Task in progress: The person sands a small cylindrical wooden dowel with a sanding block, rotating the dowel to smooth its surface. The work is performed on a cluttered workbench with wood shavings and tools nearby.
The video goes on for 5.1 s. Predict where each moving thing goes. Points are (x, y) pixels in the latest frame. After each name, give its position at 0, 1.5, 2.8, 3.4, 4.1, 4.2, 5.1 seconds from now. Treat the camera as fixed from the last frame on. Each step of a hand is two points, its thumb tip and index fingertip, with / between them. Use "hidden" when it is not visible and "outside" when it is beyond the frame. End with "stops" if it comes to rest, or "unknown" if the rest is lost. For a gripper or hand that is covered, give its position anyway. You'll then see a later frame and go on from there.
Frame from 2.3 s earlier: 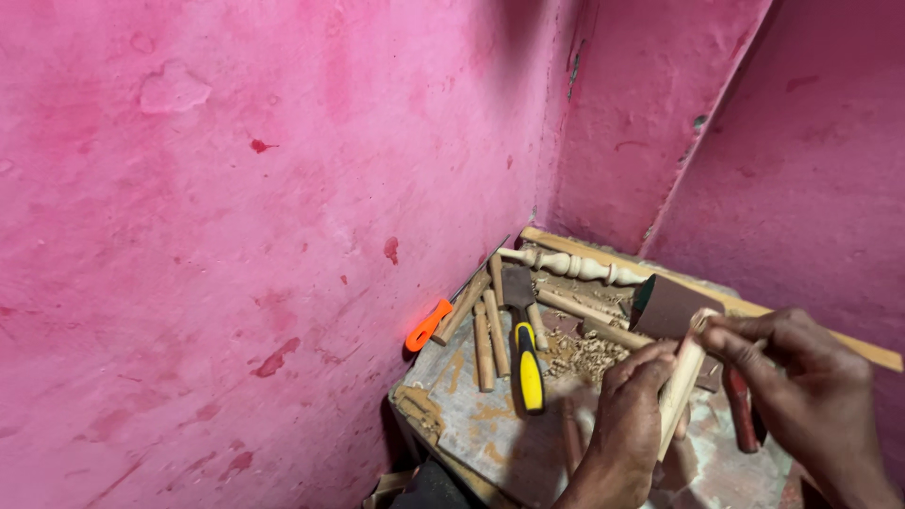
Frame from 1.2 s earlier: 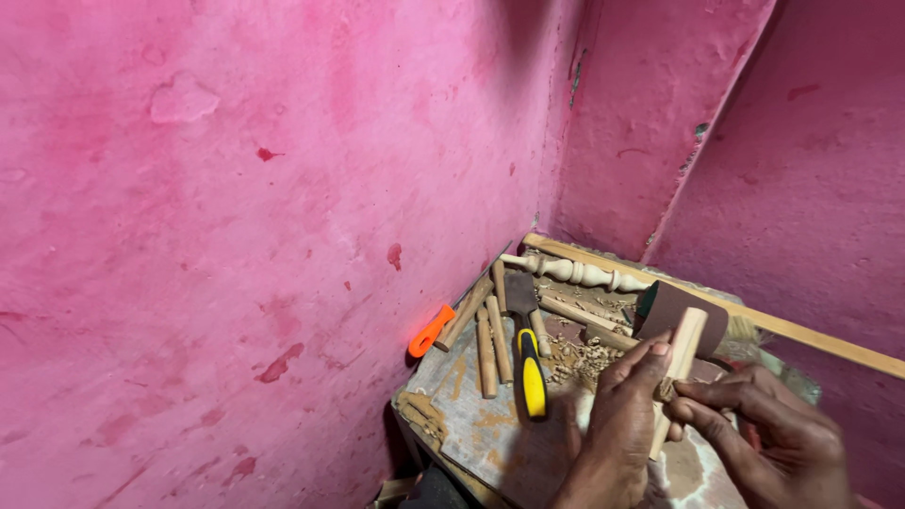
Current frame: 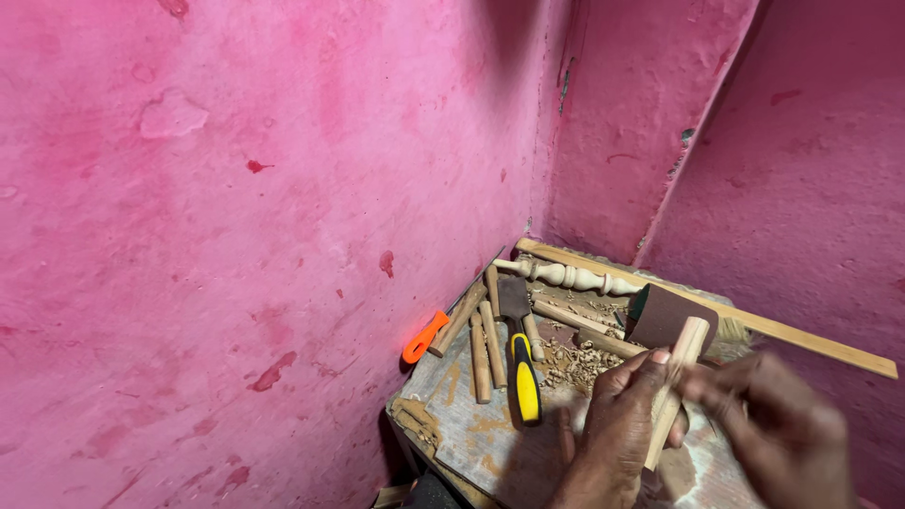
pale wooden dowel: (672, 393) (674, 401) (673, 397) (673, 390) (665, 393) (667, 386) (658, 378)
small thin sanding piece: (679, 376) (697, 329) (680, 363) (680, 380) (668, 398) (663, 399) (652, 402)
left hand: (662, 354)/(690, 368) (654, 364)/(689, 370) (654, 358)/(686, 372) (658, 350)/(689, 369) (653, 357)/(680, 367) (649, 352)/(677, 357) (643, 346)/(661, 339)
right hand: (702, 384)/(705, 382) (705, 358)/(706, 349) (703, 384)/(696, 372) (703, 396)/(699, 385) (692, 400)/(679, 398) (689, 419)/(680, 410) (669, 427)/(661, 417)

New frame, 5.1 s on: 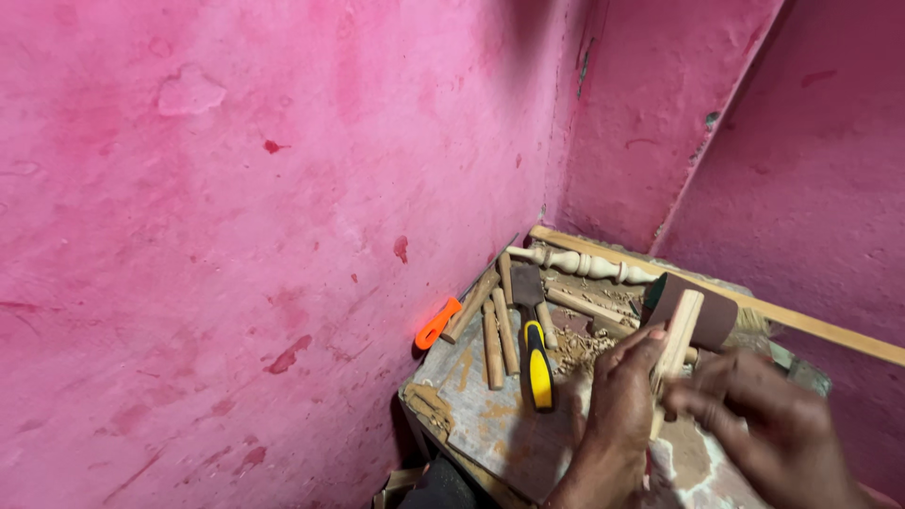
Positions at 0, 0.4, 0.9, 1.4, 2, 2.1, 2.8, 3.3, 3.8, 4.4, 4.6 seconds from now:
small thin sanding piece: (665, 387) (691, 340) (690, 340) (672, 366) (680, 349) (691, 336) (660, 394) (662, 387) (684, 346) (657, 387) (657, 390)
left hand: (656, 332)/(674, 326) (671, 342)/(692, 357) (668, 339)/(689, 360) (655, 331)/(672, 314) (657, 348)/(672, 320) (664, 353)/(679, 325) (634, 346)/(659, 312) (636, 350)/(668, 324) (641, 348)/(670, 324) (639, 344)/(667, 321) (650, 341)/(671, 332)
right hand: (682, 413)/(673, 403) (711, 366)/(703, 349) (715, 366)/(708, 340) (700, 397)/(689, 378) (698, 375)/(694, 367) (713, 355)/(702, 341) (681, 409)/(672, 397) (681, 394)/(671, 373) (704, 377)/(697, 364) (677, 412)/(671, 389) (674, 415)/(669, 391)

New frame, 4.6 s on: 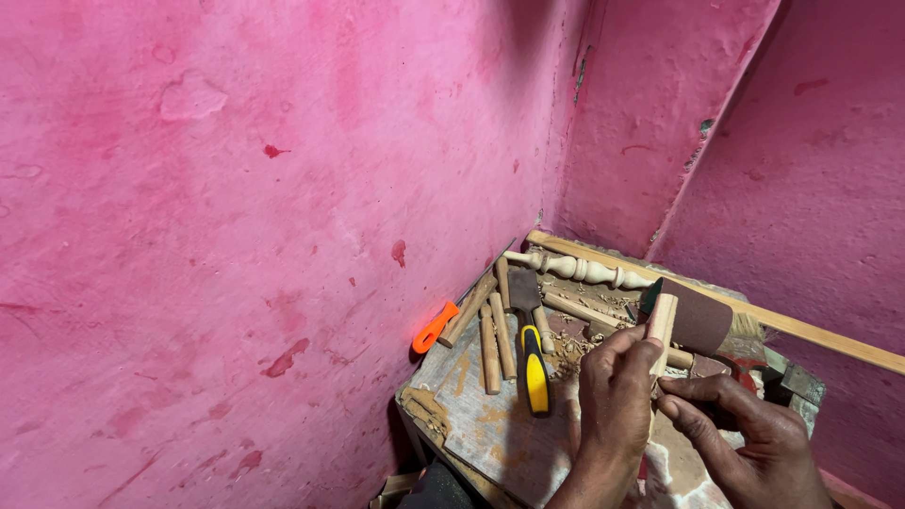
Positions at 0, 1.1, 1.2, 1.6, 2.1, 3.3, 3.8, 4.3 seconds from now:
pale wooden dowel: (655, 361) (649, 362) (649, 362) (650, 362) (648, 361) (679, 380) (666, 375) (661, 369)
small thin sanding piece: (658, 392) (653, 394) (653, 394) (654, 394) (652, 394) (686, 365) (663, 399) (649, 420)
left hand: (650, 343)/(671, 334) (652, 340)/(658, 344) (650, 338)/(658, 344) (646, 336)/(665, 356) (632, 335)/(655, 366) (666, 358)/(687, 325) (651, 350)/(672, 324) (648, 340)/(672, 312)
right hand: (674, 416)/(670, 393) (669, 421)/(662, 398) (669, 421)/(661, 398) (669, 420)/(663, 398) (668, 420)/(662, 399) (707, 395)/(698, 370) (685, 422)/(677, 402) (676, 426)/(669, 409)

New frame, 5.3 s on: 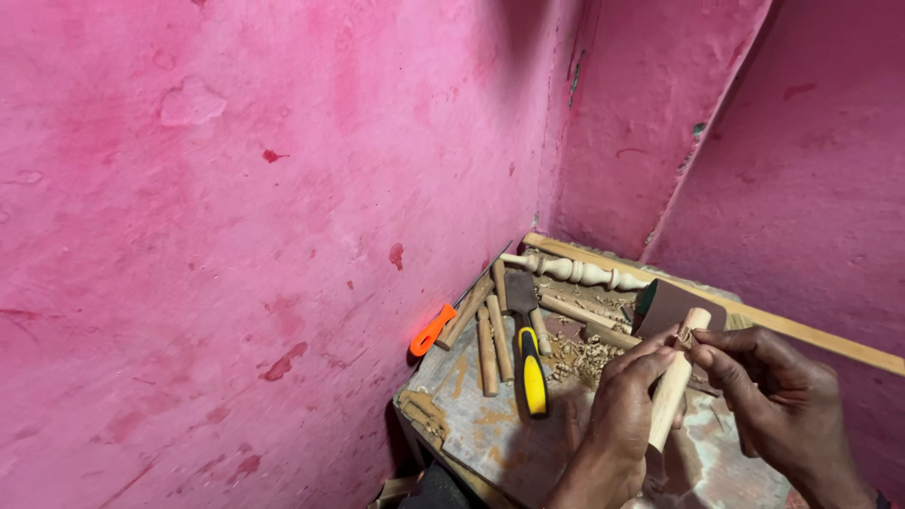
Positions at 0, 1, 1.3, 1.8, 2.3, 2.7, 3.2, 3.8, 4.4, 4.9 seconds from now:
pale wooden dowel: (674, 380) (673, 376) (682, 385) (670, 383) (680, 383) (684, 387) (684, 391) (691, 382) (701, 382) (692, 389)
small thin sanding piece: (689, 338) (666, 400) (712, 323) (675, 375) (705, 328) (706, 333) (715, 328) (708, 335) (707, 353) (713, 325)
left hand: (663, 355)/(687, 332) (659, 351)/(678, 328) (677, 357)/(699, 342) (657, 351)/(681, 339) (668, 347)/(700, 345) (676, 349)/(702, 349) (679, 355)/(708, 350) (683, 349)/(707, 340) (693, 356)/(710, 339) (683, 357)/(704, 345)
right hand: (692, 391)/(685, 373) (696, 405)/(689, 390) (732, 337)/(720, 323) (702, 384)/(689, 365) (723, 360)/(716, 343) (717, 362)/(710, 351) (735, 349)/(725, 339) (726, 362)/(724, 349) (721, 358)/(722, 342) (731, 351)/(720, 336)

